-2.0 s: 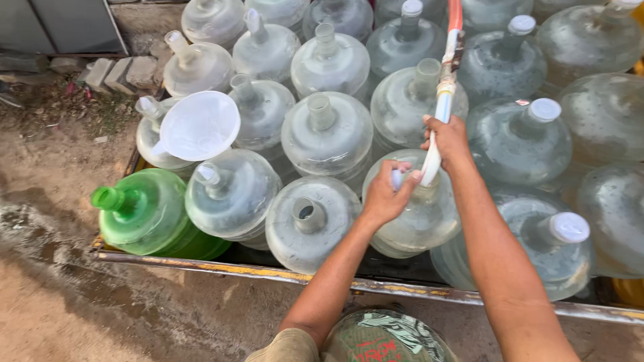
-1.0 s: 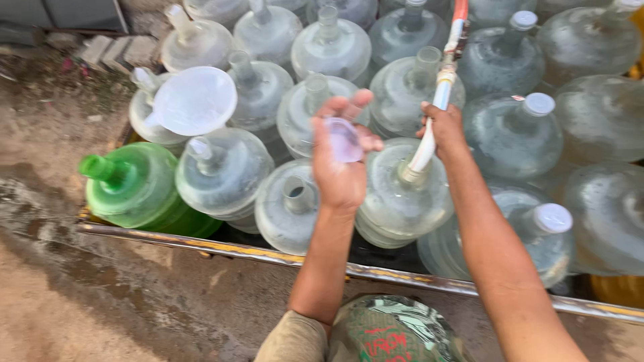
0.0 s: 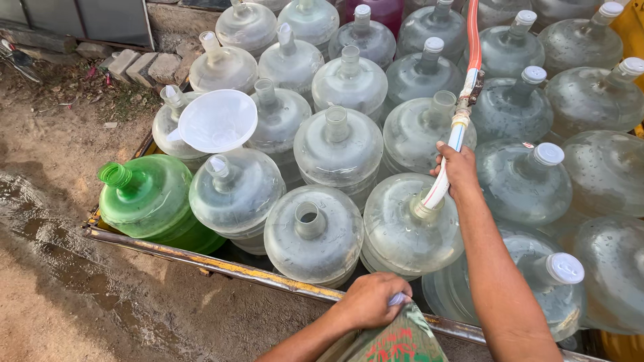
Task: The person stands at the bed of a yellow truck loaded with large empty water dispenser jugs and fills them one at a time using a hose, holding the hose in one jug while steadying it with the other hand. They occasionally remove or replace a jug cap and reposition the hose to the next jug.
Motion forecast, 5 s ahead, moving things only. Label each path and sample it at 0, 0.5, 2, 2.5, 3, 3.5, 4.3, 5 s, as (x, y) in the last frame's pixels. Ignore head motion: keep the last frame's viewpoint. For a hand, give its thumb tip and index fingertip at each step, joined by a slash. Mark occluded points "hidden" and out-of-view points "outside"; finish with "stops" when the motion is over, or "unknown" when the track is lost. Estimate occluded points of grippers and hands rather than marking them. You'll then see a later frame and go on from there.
pale lavender jug cap: (397, 299) (428, 191) (425, 196) (423, 198) (421, 198) (421, 197) (420, 196) (390, 183)
left hand: (406, 302)/(405, 293) (444, 195)/(429, 174) (442, 198)/(437, 182) (439, 199)/(434, 183) (439, 199)/(434, 184) (439, 198)/(434, 182) (437, 196)/(430, 182) (385, 163)/(407, 153)
right hand: (439, 143)/(441, 149) (447, 140)/(444, 147) (430, 146)/(438, 150) (431, 146)/(438, 151) (432, 146)/(441, 153) (430, 145)/(439, 150) stops

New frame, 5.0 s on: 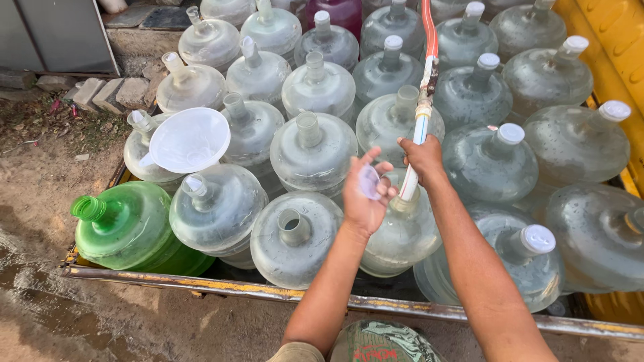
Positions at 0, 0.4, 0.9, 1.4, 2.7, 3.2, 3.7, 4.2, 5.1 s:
pale lavender jug cap: (369, 182) (360, 177) (347, 172) (321, 168) (374, 184) (386, 198) stops
left hand: (362, 163)/(382, 151) (344, 156)/(368, 145) (326, 150)/(344, 153) (290, 151)/(321, 144) (384, 180)/(381, 174) (405, 195)/(392, 190) stops

